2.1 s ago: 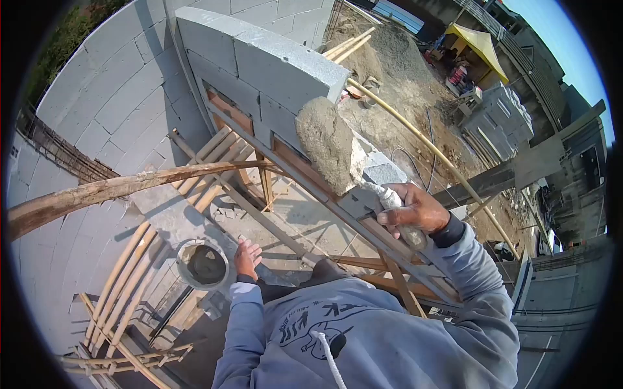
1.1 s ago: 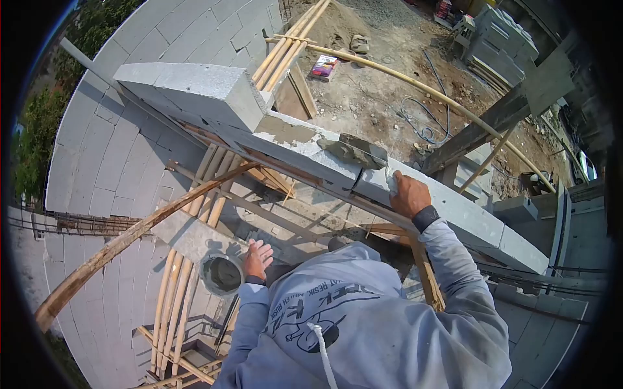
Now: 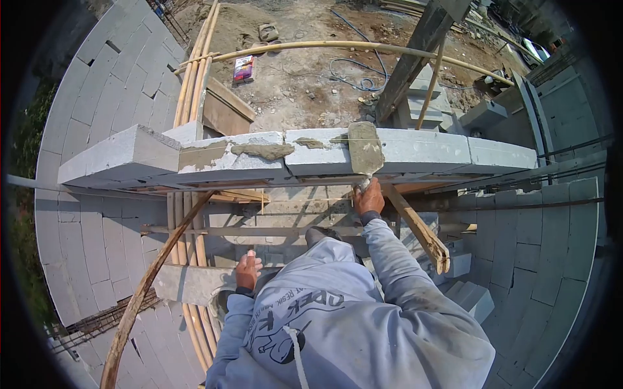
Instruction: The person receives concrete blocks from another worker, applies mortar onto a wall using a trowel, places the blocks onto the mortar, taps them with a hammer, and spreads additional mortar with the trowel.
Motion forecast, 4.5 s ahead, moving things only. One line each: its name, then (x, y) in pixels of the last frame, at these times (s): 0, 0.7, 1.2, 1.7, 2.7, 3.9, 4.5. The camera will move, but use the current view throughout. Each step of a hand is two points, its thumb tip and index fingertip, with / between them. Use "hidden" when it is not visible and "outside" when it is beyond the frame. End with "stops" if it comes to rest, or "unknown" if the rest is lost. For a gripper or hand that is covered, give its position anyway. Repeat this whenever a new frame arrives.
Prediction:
metal trowel: (366, 167) (386, 201) (351, 169) (261, 172) (327, 161) (228, 168) (205, 172)
left hand: (249, 252)/(255, 255) (247, 246)/(253, 248) (243, 246)/(250, 249) (233, 255)/(241, 255) (240, 236)/(246, 237) (225, 274)/(235, 276) (230, 272)/(240, 271)
right hand: (358, 192)/(370, 182) (369, 238)/(377, 228) (350, 180)/(351, 187) (256, 187)/(271, 189) (328, 184)/(338, 181) (233, 184)/(245, 177) (208, 192)/(217, 182)

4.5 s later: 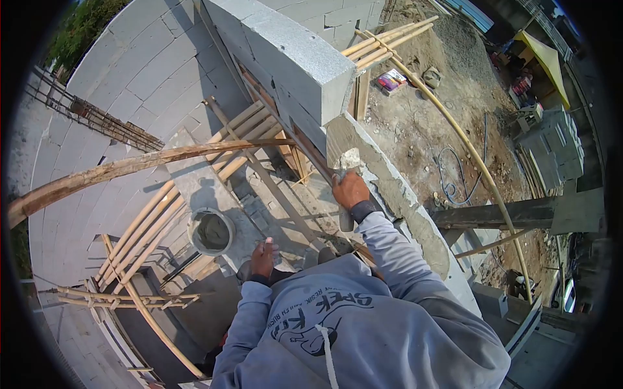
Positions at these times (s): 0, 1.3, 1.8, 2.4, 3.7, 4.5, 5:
metal trowel: (348, 160) (268, 230) (216, 230) (210, 228) (300, 104) (369, 104) (364, 64)
left hand: (269, 238)/(274, 243) (236, 258)/(245, 257) (201, 272)/(207, 271) (192, 246)/(197, 246) (202, 249)/(217, 239) (223, 254)/(238, 248) (233, 262)/(245, 258)
right hand: (334, 177)/(346, 177) (275, 249)/(286, 239) (220, 232)/(221, 222) (216, 229)/(216, 224) (311, 182)/(336, 173) (396, 127)/(405, 120) (401, 77)/(407, 65)

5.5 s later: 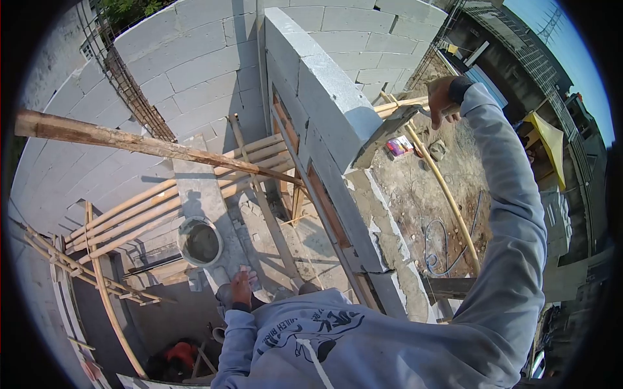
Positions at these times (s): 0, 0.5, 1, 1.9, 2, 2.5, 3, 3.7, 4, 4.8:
metal trowel: (409, 113) (403, 177) (387, 155) (404, 126) (410, 121) (424, 137) (354, 208) (336, 188) (319, 183) (305, 175)
left hand: (242, 268)/(249, 272) (249, 264)/(255, 268) (241, 277)/(245, 281) (253, 273)/(255, 279) (253, 275)/(255, 280) (260, 267)/(261, 270) (262, 261)/(263, 267) (242, 275)/(242, 276) (235, 282)/(237, 284) (226, 280)/(230, 280)
right hand: (439, 129)/(444, 118) (426, 198)/(428, 188) (408, 170)/(407, 157) (430, 140)/(424, 131) (439, 135)/(435, 127) (444, 175)/(446, 175) (348, 224)/(343, 232) (336, 194)/(327, 197) (310, 190)/(303, 197) (308, 175)/(294, 182)

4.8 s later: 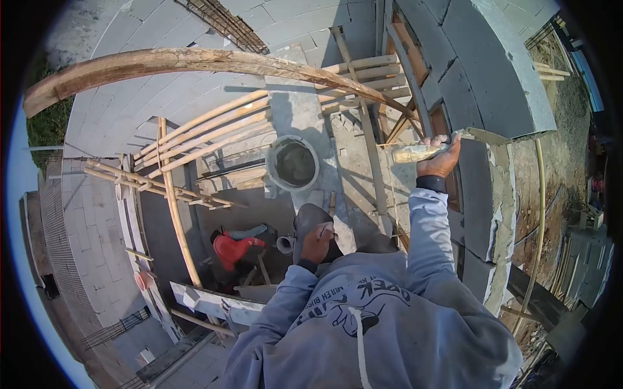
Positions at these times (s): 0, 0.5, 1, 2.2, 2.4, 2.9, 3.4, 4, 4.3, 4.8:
metal trowel: (458, 136) (307, 188) (303, 165) (309, 184) (300, 175) (317, 176) (427, 185) (478, 147) (453, 170) (509, 186)
mortar bucket: (293, 163) (293, 163) (293, 163) (310, 169) (311, 167) (296, 156) stops
left hand: (328, 229)/(331, 227) (258, 180)/(261, 181) (257, 166)/(254, 169) (288, 152)/(290, 159) (288, 148)/(289, 157) (276, 135)/(272, 138) (285, 139)/(289, 134) (263, 163)/(263, 166) (285, 168)/(283, 169) (277, 184)/(277, 186)
right hand: (461, 137)/(444, 141) (302, 197)/(309, 200) (298, 180)/(302, 181) (309, 201)/(315, 196) (303, 193)/(310, 189) (323, 199)/(329, 193) (389, 191)/(402, 195) (448, 159)/(463, 169) (427, 189)/(446, 197) (502, 223)/(514, 217)

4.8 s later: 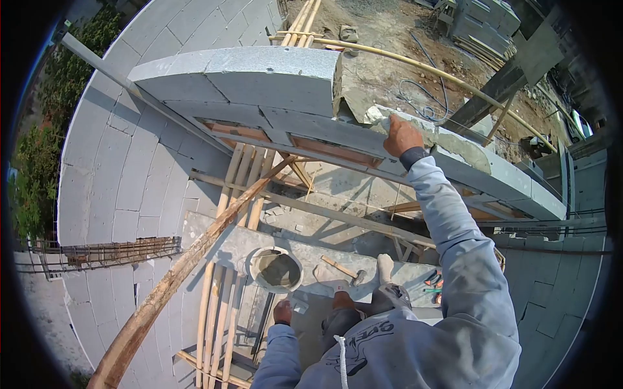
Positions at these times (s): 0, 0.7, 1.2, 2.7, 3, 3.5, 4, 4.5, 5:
metal trowel: (370, 114) (374, 129) (411, 161) (283, 279) (289, 278) stops
left hand: (287, 299)/(289, 300) (296, 286)/(295, 287) (312, 276)/(315, 281) (276, 328)/(279, 330) (284, 289)/(286, 292) (319, 238)/(317, 242) (487, 305)/(480, 300) (506, 301)/(498, 298) (488, 329)/(478, 324)
right hand: (393, 135)/(393, 121) (396, 147)/(396, 140) (426, 199)/(434, 183) (291, 301)/(291, 294) (340, 280)/(346, 279) (404, 290)/(404, 291) (479, 323)/(475, 325) (450, 350)/(444, 354) (471, 364)/(469, 367)

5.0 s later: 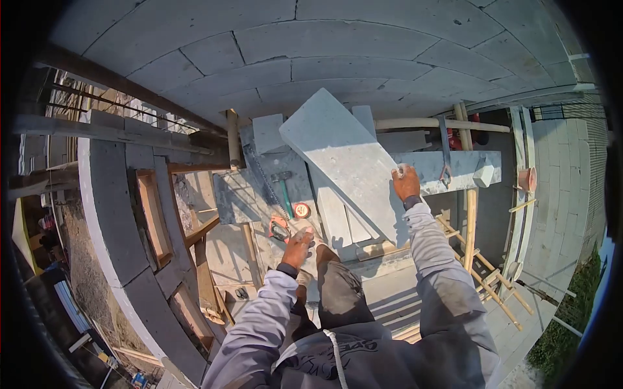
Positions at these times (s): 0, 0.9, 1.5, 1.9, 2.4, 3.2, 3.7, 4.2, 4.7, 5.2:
light gray concrete block: (346, 165) (342, 165) (338, 185) (321, 196) (205, 326) (219, 383) (231, 383) outside outside outside
left hand: (310, 228)/(309, 231) (328, 182)/(336, 191) (309, 199)/(320, 207) (276, 236)/(300, 227) (240, 367)/(257, 335) outside outside outside outside outside
right hand: (393, 171)/(400, 167) (376, 137)/(371, 153) (360, 214)/(376, 167) (354, 260)/(371, 178) outside outside outside outside outside unknown

